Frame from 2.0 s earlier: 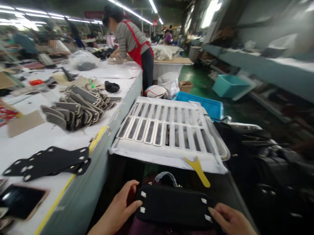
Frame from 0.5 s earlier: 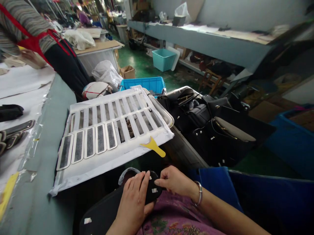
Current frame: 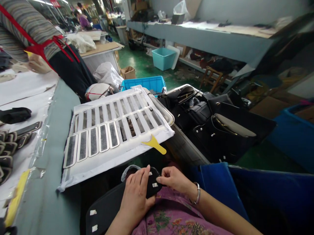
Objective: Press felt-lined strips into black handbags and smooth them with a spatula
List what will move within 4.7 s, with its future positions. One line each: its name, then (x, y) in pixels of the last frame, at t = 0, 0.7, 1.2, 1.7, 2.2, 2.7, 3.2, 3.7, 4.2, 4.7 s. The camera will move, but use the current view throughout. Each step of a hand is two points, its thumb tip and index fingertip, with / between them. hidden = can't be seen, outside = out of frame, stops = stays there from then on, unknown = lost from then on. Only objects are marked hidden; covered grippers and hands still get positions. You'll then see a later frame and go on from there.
black handbag with white-tabbed base panel: (124, 200) (128, 188) (129, 187) (127, 188) (126, 191) (118, 201) (116, 203) (118, 201) (117, 196) (114, 197)
left hand: (149, 191)/(150, 168) (148, 183)/(144, 169) (145, 181)/(145, 169) (121, 190)/(126, 176) (128, 209)/(118, 183) (113, 225)/(108, 192) (103, 232)/(102, 199) (102, 234)/(100, 197) (81, 222)/(78, 223) (83, 217)/(78, 229)
right hand: (157, 179)/(165, 181) (157, 178)/(164, 177) (154, 168)/(151, 166) (151, 168)/(150, 167) (143, 182)/(136, 168) (132, 210)/(121, 185) (130, 211)/(121, 184) (112, 228)/(103, 195) (116, 218)/(105, 193) (105, 227)/(99, 195)

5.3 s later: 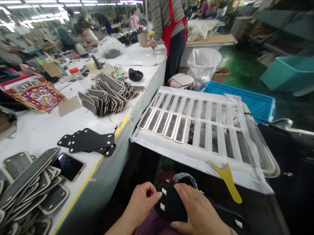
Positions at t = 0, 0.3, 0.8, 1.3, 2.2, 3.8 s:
black handbag with white-tabbed base panel: (196, 210) (197, 209) (196, 209) (194, 208) (198, 217) (204, 231)
left hand: (160, 193)/(155, 198) (160, 193)/(153, 197) (161, 200)/(164, 185) (162, 197)/(164, 185) (196, 197)/(197, 183) outside/(222, 207)
right hand: (177, 224)/(173, 188) (176, 222)/(172, 188) (175, 227)/(172, 187) (169, 219)/(168, 186) (216, 197)/(212, 189) (258, 202)/(238, 192)

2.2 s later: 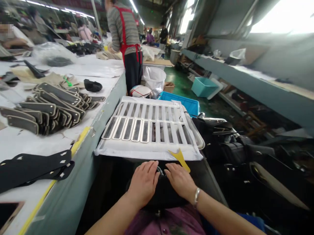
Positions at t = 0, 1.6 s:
black handbag with white-tabbed base panel: (159, 188) (164, 196)
left hand: (155, 173)/(155, 164) (175, 197)/(172, 174)
right hand: (169, 169)/(168, 165) (189, 161)/(182, 161)

